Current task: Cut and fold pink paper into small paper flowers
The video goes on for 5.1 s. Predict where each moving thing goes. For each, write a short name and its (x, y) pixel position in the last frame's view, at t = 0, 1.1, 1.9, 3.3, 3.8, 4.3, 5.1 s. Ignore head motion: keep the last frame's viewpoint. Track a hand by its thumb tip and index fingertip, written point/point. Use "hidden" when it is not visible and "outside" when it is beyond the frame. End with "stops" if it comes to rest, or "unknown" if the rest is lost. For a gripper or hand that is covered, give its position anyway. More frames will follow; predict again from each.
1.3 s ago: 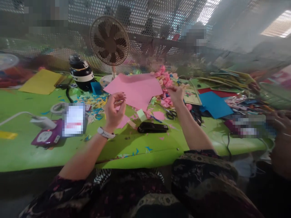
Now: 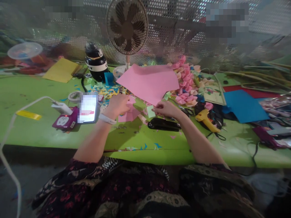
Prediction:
small pink paper square: (130, 101) (133, 95) (149, 102) (150, 104) (150, 103) (153, 102) (150, 103)
left hand: (128, 107)/(127, 104) (131, 91)/(128, 92) (148, 99)/(147, 99) (153, 106)/(154, 104) (154, 105)/(152, 100) (153, 104)/(148, 97) (153, 107)/(148, 98)
right hand: (152, 110)/(156, 112) (156, 106)/(157, 107) (152, 108)/(147, 109) (152, 103)/(157, 105) (153, 102)/(157, 102) (151, 104)/(152, 106) (151, 105)/(156, 110)

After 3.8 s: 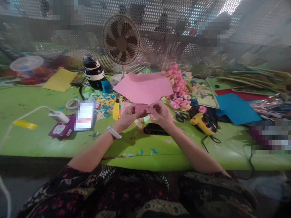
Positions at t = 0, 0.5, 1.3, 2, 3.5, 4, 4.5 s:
left hand: (147, 111)/(146, 106) (146, 110)/(142, 103) (147, 113)/(143, 104) (141, 103)/(140, 101) (148, 116)/(149, 116) stops
right hand: (147, 108)/(151, 108) (145, 110)/(147, 111) (145, 111)/(151, 115) (151, 103)/(151, 109) (146, 111)/(147, 111) (146, 111)/(148, 111) (148, 108)/(152, 106)

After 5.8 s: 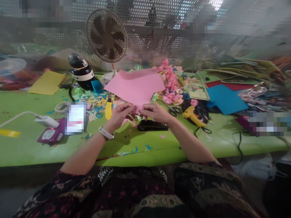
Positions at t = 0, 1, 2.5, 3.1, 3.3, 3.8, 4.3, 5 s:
black-handled scissors: (173, 110) (172, 110) (142, 108) stops
small pink paper square: (139, 108) (131, 103) (129, 102) stops
left hand: (137, 107)/(135, 110) (134, 105)/(132, 103) (134, 103)/(131, 104) (134, 103)/(131, 103) (134, 102)/(131, 103) (134, 103)/(130, 104) (132, 101)/(130, 102) (131, 98)/(131, 102)
right hand: (139, 111)/(146, 116) (174, 112)/(175, 112) (140, 114)/(146, 112) (141, 114)/(146, 112) stops

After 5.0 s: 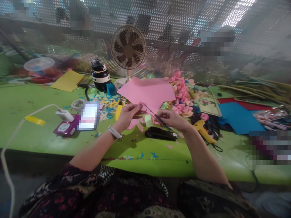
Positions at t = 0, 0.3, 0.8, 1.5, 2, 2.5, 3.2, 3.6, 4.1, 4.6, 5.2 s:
black-handled scissors: (156, 116) (156, 116) (156, 116) (159, 114) (173, 112) (175, 115) (181, 120) stops
small pink paper square: (140, 107) (141, 107) (142, 108) (141, 109) (137, 110) (138, 112) (147, 113) (149, 114) (139, 118) hidden hidden
left hand: (144, 104)/(142, 108) (145, 105)/(143, 109) (143, 106)/(143, 108) (143, 106)/(142, 107) (137, 102)/(141, 103) (139, 111)/(141, 103) (143, 119)/(145, 101) (148, 116)/(147, 110) (140, 114)/(139, 109) (140, 115)/(141, 109) (145, 124)/(145, 115)
right hand: (153, 120)/(158, 121) (153, 120)/(158, 120) (153, 121)/(157, 121) (156, 118)/(160, 118) (172, 114)/(177, 116) unknown

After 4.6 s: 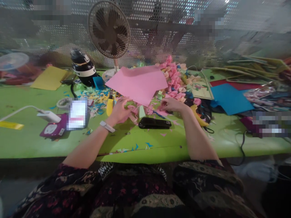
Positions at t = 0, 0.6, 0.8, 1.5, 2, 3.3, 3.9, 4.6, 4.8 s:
small pink paper square: (161, 112) (161, 112) (160, 109) (144, 107) (140, 102) (139, 104) (137, 107) (138, 105) (139, 102)
left hand: (132, 107)/(132, 101) (138, 116)/(138, 107) (137, 111)/(137, 103) (140, 105)/(142, 106) (138, 103)/(138, 106) (140, 107)/(143, 107) (142, 109)/(143, 111) (139, 110)/(139, 112) (138, 107)/(138, 109)
right hand: (161, 109)/(162, 107) (157, 103)/(159, 104) (158, 102)/(158, 104) (143, 108)/(142, 92) (143, 108)/(140, 107) (141, 104)/(145, 99) (139, 106)/(147, 111) (142, 104)/(149, 110) (143, 101)/(150, 108)

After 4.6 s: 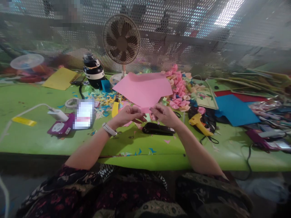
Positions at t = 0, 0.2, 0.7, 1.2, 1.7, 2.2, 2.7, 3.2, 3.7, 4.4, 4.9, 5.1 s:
left hand: (146, 115)/(144, 117) (145, 112)/(144, 113) (145, 108)/(142, 112) (144, 109)/(142, 113) (145, 110)/(142, 112) (145, 112)/(144, 112) (147, 113)/(147, 112) (147, 114)/(146, 112) (146, 112)/(147, 112) (146, 113)/(148, 112) (147, 116)/(148, 117) (149, 117)/(148, 120)
right hand: (148, 109)/(154, 116) (150, 106)/(156, 114) (148, 116)/(151, 119) (150, 116)/(147, 117) (149, 115)/(144, 114) (147, 114)/(146, 114) (146, 111)/(149, 113) (146, 111)/(148, 113) (146, 111)/(149, 113) (148, 109)/(152, 111) (147, 111)/(152, 117) (147, 111)/(152, 117)

